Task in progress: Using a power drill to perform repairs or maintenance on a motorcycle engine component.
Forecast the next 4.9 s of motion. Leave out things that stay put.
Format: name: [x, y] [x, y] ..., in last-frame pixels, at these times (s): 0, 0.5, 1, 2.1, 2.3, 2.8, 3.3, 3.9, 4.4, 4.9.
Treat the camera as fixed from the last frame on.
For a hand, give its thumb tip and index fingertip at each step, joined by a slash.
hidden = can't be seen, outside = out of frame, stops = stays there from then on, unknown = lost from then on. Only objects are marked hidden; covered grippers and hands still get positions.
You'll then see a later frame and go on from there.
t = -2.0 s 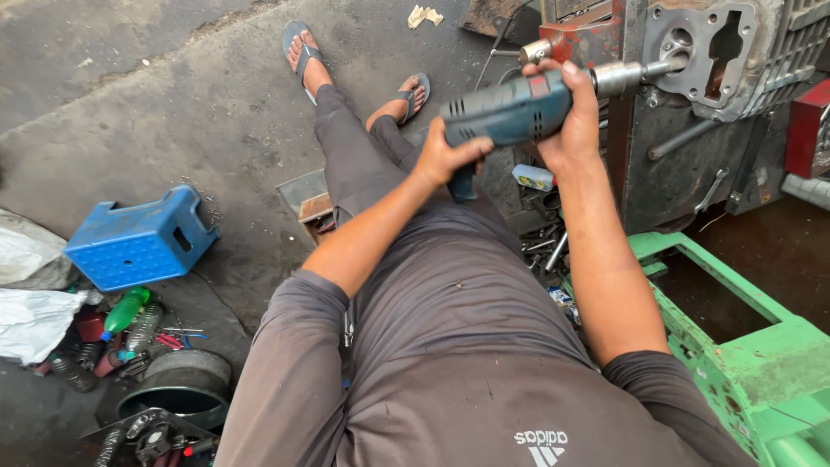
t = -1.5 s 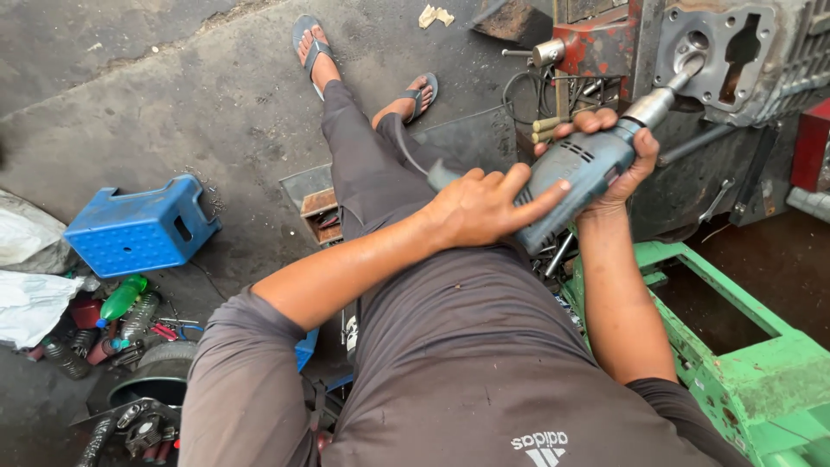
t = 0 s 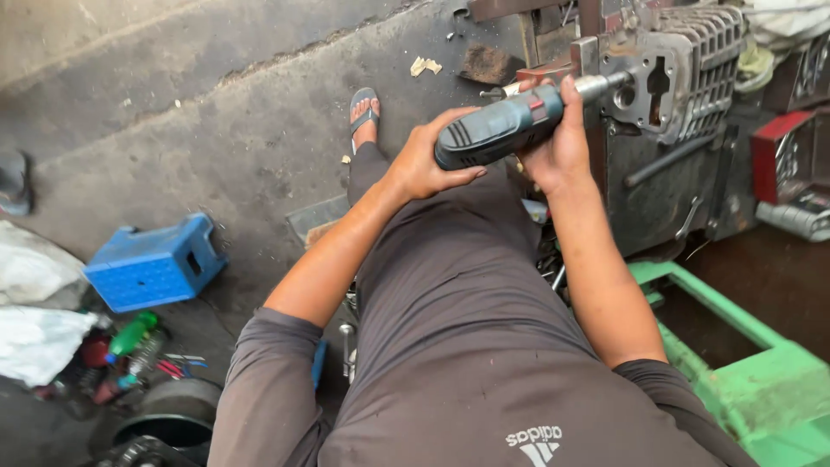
teal corded power drill: [508, 125] [555, 185] [617, 198] [507, 151] [516, 164] [558, 181] [580, 195] [569, 212] [551, 194] [543, 203]
left hand: [481, 173]/[479, 111] [549, 229]/[527, 185] [603, 256]/[583, 215] unknown
right hand: [575, 78]/[545, 83] [591, 134]/[564, 137] [649, 138]/[601, 153] [566, 109]/[510, 123] [561, 123]/[514, 136] [573, 142]/[553, 142] [595, 141]/[570, 142] [576, 160]/[573, 163] [569, 131]/[566, 136] [558, 147]/[555, 153]

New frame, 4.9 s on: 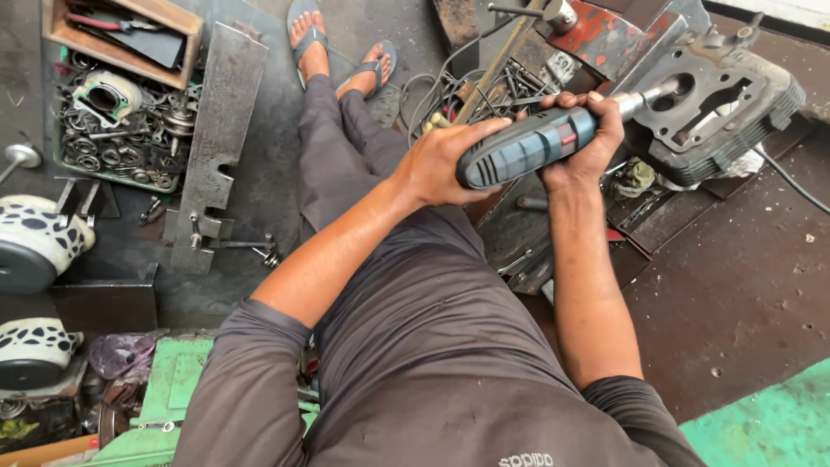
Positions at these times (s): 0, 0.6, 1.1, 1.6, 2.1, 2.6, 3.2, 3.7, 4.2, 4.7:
teal corded power drill: [534, 143] [542, 134] [558, 163] [573, 178] [582, 191] [572, 156] [590, 179] [582, 68] [582, 85] [598, 97]
left hand: [496, 185]/[509, 114] [499, 180]/[517, 106] [513, 212]/[525, 133] [525, 239]/[538, 154] [532, 247]/[543, 165] [538, 216]/[541, 140] [532, 237]/[568, 160] [555, 89]/[538, 72] [560, 128]/[548, 78] [578, 141]/[547, 106]
right hand: [598, 95]/[585, 100] [607, 85]/[592, 91] [620, 104]/[604, 111] [630, 115]/[615, 123] [644, 129]/[629, 134] [625, 101]/[612, 111] [658, 128]/[634, 124] [669, 59]/[600, 23] [676, 75]/[600, 32] [683, 87]/[619, 53]

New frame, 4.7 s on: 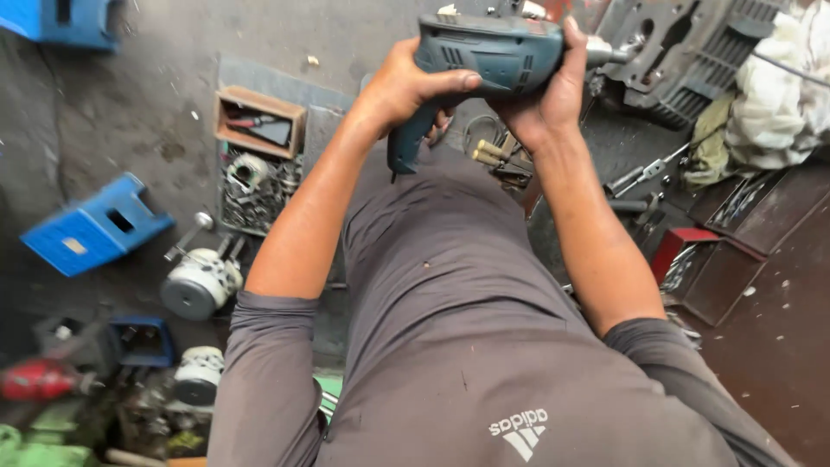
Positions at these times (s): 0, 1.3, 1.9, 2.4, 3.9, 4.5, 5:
teal corded power drill: [497, 57] outside outside outside outside outside outside
left hand: [472, 92]/[457, 77] outside outside outside outside outside outside
right hand: [577, 27]/[515, 20] outside outside outside outside outside outside

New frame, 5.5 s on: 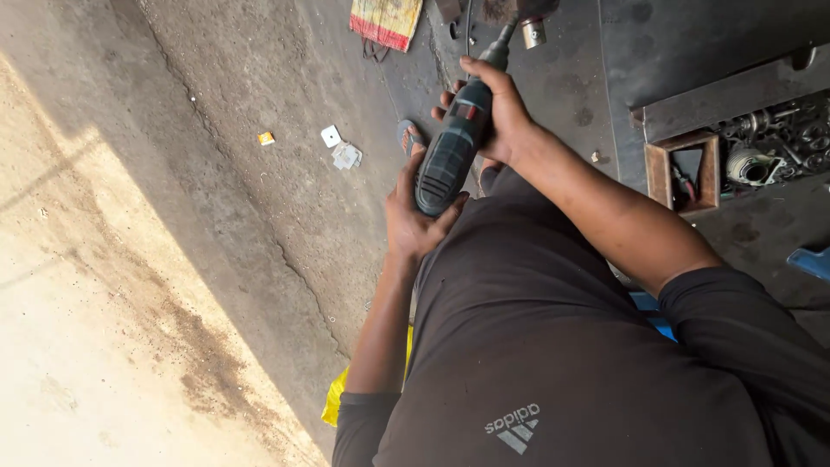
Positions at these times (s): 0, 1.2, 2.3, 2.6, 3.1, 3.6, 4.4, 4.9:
teal corded power drill: [458, 140] [364, 31] [370, 38] [375, 29] outside outside [403, 78] [401, 79]
left hand: [462, 198]/[421, 150] [338, 45]/[358, 61] [340, 49]/[369, 64] [338, 39]/[367, 57] outside outside [400, 122]/[403, 104] [392, 155]/[373, 84]
right hand: [463, 61]/[453, 78] outside outside outside outside outside [406, 22]/[409, 21] [410, 9]/[407, 20]

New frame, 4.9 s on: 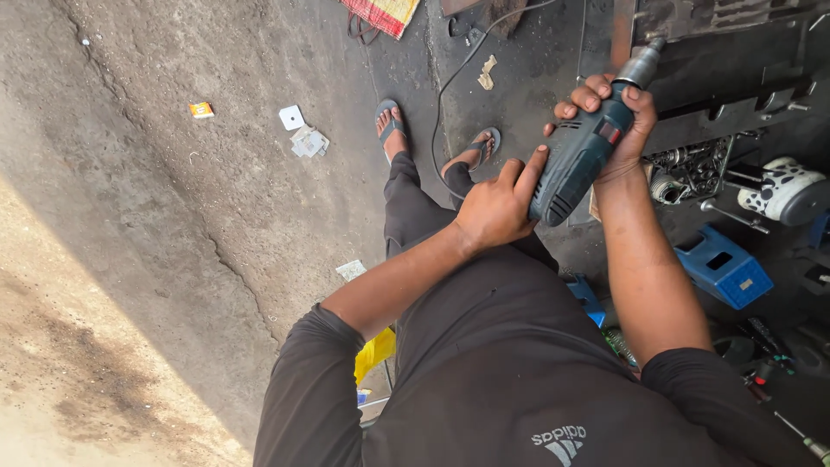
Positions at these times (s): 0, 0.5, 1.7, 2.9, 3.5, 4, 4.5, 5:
teal corded power drill: [584, 152] [540, 109] [539, 4] [510, 116] [501, 94] [506, 82] [507, 88] [497, 79]
left hand: [535, 216]/[540, 147] [517, 161]/[507, 108] unknown
right hand: [629, 94]/[608, 97] [588, 56]/[577, 60] outside [552, 57]/[542, 66] [553, 40]/[547, 42] [563, 29]/[543, 35] [561, 37]/[546, 40] [552, 34]/[541, 34]

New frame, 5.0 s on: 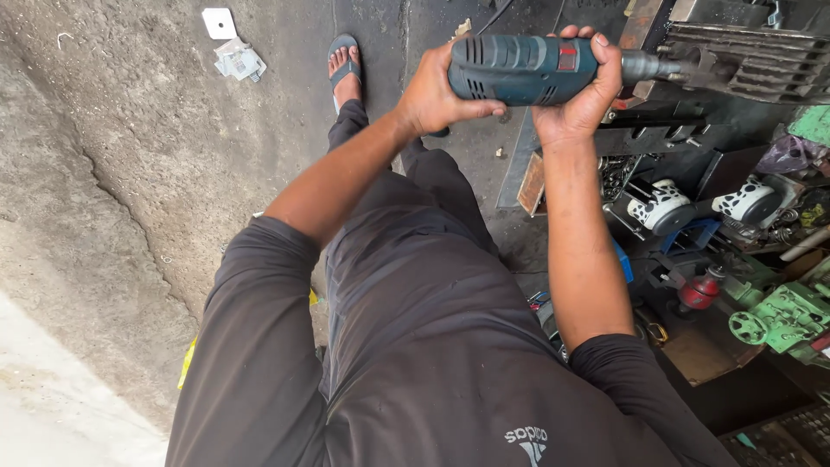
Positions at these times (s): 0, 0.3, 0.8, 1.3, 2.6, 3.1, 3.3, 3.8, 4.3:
teal corded power drill: [529, 70] [532, 50] [538, 78] [535, 86] [550, 37] [535, 46] [530, 43] [531, 49] [530, 59]
left hand: [498, 111]/[492, 53] [500, 95]/[497, 35] [511, 127]/[492, 61] [511, 127]/[494, 75] [515, 83]/[508, 28] [504, 83]/[499, 37] [501, 81]/[497, 35] [503, 88]/[499, 34] [500, 101]/[496, 45]
right hand: [601, 40]/[587, 35] [610, 32]/[595, 23] [612, 42]/[594, 40] [607, 44]/[585, 44] [630, 18]/[613, 13] [610, 16]/[596, 15] [606, 14]/[594, 15] [611, 20]/[598, 18] [607, 29]/[591, 27]

